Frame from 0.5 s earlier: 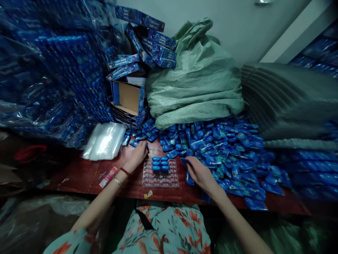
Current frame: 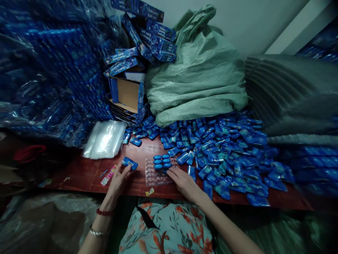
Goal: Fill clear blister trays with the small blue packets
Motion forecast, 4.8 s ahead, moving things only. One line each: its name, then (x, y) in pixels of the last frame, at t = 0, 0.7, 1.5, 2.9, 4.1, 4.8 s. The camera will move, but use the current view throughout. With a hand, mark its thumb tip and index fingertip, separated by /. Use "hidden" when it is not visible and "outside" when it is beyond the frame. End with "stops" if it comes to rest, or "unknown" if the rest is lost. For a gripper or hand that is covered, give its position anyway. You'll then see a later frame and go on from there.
small blue packet: (130, 164) (155, 172) hidden (157, 169) stops
small blue packet: (136, 142) (136, 142) (136, 142) (148, 177) (157, 173) (158, 174)
small blue packet: (192, 173) (192, 173) (192, 173) (192, 173) (192, 173) (177, 184)
left hand: (131, 166)/(130, 162) (149, 182)/(154, 171) (157, 178)/(163, 175) (141, 180)/(145, 175) (151, 180)/(161, 172) (140, 146)/(142, 143)
right hand: (177, 177)/(165, 171) (177, 177)/(167, 170) (167, 175)/(163, 173) (176, 180)/(173, 172) (187, 182)/(176, 170) (180, 184)/(177, 176)

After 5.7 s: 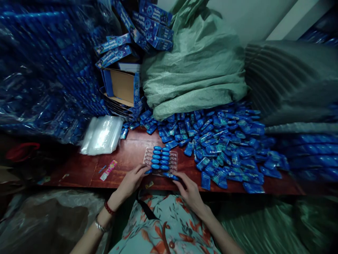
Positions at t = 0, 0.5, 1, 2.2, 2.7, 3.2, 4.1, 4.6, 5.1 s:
small blue packet: (149, 171) (157, 172) stops
small blue packet: hidden hidden hidden (173, 138) (158, 137) (143, 150) (150, 149) stops
small blue packet: hidden hidden hidden (194, 154) (188, 157) (175, 150) stops
small blue packet: hidden hidden hidden hidden hidden hidden (167, 138) (168, 138) (159, 145)
small blue packet: hidden hidden hidden hidden hidden hidden hidden (179, 142) (197, 152)
left hand: (143, 173)/(151, 168) (152, 180)/(159, 170) (153, 184)/(162, 177) (172, 145)/(172, 142) (154, 140)/(156, 136) (143, 151)/(142, 147) (146, 150)/(153, 150) (163, 140)/(166, 137) unknown
right hand: (176, 180)/(173, 174) (171, 177)/(162, 173) (169, 177)/(164, 175) (191, 154)/(189, 147) (186, 160)/(187, 152) (174, 151)/(174, 150) (172, 153)/(171, 153) (183, 147)/(176, 142) (193, 154)/(195, 146)

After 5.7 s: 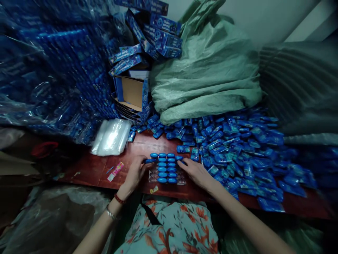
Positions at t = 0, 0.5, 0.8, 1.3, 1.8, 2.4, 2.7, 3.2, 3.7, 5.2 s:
clear blister tray: (167, 170) (167, 170) (167, 170) (167, 170) (167, 170) (167, 170) (167, 170) (167, 163) (164, 162) (164, 162)
small blue packet: (132, 136) (132, 136) (132, 136) (133, 133) (140, 167) (153, 167) (153, 163) (153, 158) stops
small blue packet: hidden (183, 149) (183, 149) (181, 145) (183, 167) (179, 167) (179, 165) (179, 161) stops
small blue packet: hidden hidden hidden hidden hidden hidden hidden hidden (151, 134) (153, 162)
small blue packet: hidden hidden hidden hidden hidden hidden hidden hidden (196, 158) (180, 165)
left hand: (147, 163)/(148, 158) (153, 165)/(158, 163) (151, 165)/(158, 159) (137, 135)/(136, 132) (137, 168)/(137, 164) (147, 172)/(156, 165) (150, 168)/(157, 161) (150, 159)/(158, 153) (157, 135)/(153, 138) (148, 167)/(156, 164)
right hand: (187, 166)/(177, 163) (184, 165)/(178, 159) (185, 164)/(179, 158) (185, 150)/(177, 145) (191, 172)/(186, 168) (187, 171)/(178, 167) (182, 168)/(175, 164) (183, 163)/(175, 159) (200, 161)/(192, 154) (185, 168)/(177, 164)

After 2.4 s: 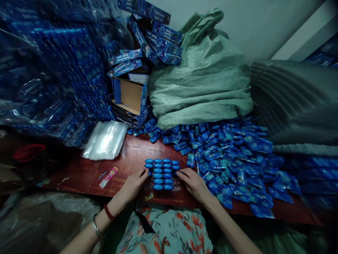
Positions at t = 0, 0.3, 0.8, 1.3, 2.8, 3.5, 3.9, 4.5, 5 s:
clear blister tray: (163, 176) (163, 176) (163, 169) (161, 167) stops
small blue packet: (148, 173) (149, 169) (150, 163) stops
small blue packet: (176, 174) (176, 171) (175, 167) stops
small blue packet: hidden hidden hidden (148, 138) (148, 167) stops
small blue packet: hidden hidden hidden (192, 164) (176, 171) (174, 168) stops
small blue packet: hidden hidden hidden hidden hidden (154, 139) (155, 137) (130, 176) (133, 175)
small blue packet: hidden hidden hidden hidden hidden hidden hidden (182, 156) (188, 167)
left hand: (142, 178)/(152, 170) (145, 174)/(153, 166) (146, 164)/(155, 158) (154, 140)/(149, 142) (143, 172)/(152, 169) (145, 156)/(149, 151) (155, 140)/(153, 139) (128, 176)/(126, 175) (135, 176)/(135, 173)
right hand: (183, 177)/(174, 173) (178, 174)/(171, 170) (180, 169)/(172, 165) (195, 166)/(188, 159) (181, 174)/(173, 169) (179, 171)/(173, 166) (184, 165)/(179, 158) (181, 160)/(180, 155) (193, 171)/(187, 163)

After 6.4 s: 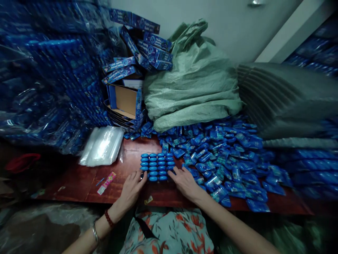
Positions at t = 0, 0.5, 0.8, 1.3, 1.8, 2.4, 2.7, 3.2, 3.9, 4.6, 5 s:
clear blister tray: (157, 169) (157, 169) (157, 169) (157, 169) (157, 169) (157, 169) (157, 169) (157, 167) (156, 168) (227, 165) outside
small blue packet: hidden (196, 181) (200, 180) (194, 185) (185, 195) (141, 179) (143, 178) (142, 178) hidden hidden hidden
small blue packet: hidden (203, 195) (204, 197) (203, 198) (202, 197) (183, 186) (179, 181) (171, 178) hidden hidden hidden
left hand: (139, 179)/(147, 172) (174, 193)/(182, 186) (192, 177)/(196, 172) (186, 193)/(190, 183) (175, 196)/(184, 188) (134, 184)/(138, 177) (140, 185)/(150, 179) (141, 183)/(148, 179) unknown
right hand: (176, 175)/(168, 172) (211, 189)/(206, 183) (207, 205)/(207, 195) (202, 200)/(202, 188) (202, 194)/(204, 186) (187, 185)/(187, 185) (183, 183)/(181, 176) (177, 180)/(169, 179) (173, 174)/(177, 160) (257, 194)/(266, 184) outside

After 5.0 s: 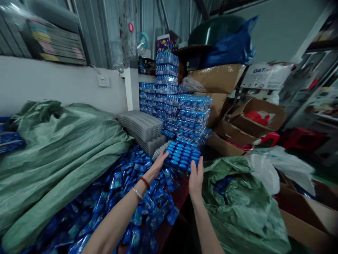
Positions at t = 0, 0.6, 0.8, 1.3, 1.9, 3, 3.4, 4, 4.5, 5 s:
clear blister tray: (183, 155) (176, 148) (180, 148) (177, 150) stops
clear blister tray: (160, 150) (159, 147) (159, 146) (158, 143) (152, 149) (143, 161) (118, 251) outside hidden hidden
left hand: (168, 152)/(169, 146) (168, 153)/(160, 145) (166, 152)/(161, 145) (152, 152)/(158, 143) (152, 150)/(153, 144) (139, 162)/(143, 155) outside unknown
right hand: (193, 162)/(201, 156) (181, 153)/(189, 148) (183, 155)/(191, 149) (171, 170)/(172, 162) (156, 148)/(159, 147) (150, 147)/(154, 146) (156, 235)/(157, 213) outside (150, 137)/(149, 131) (160, 136)/(152, 126)

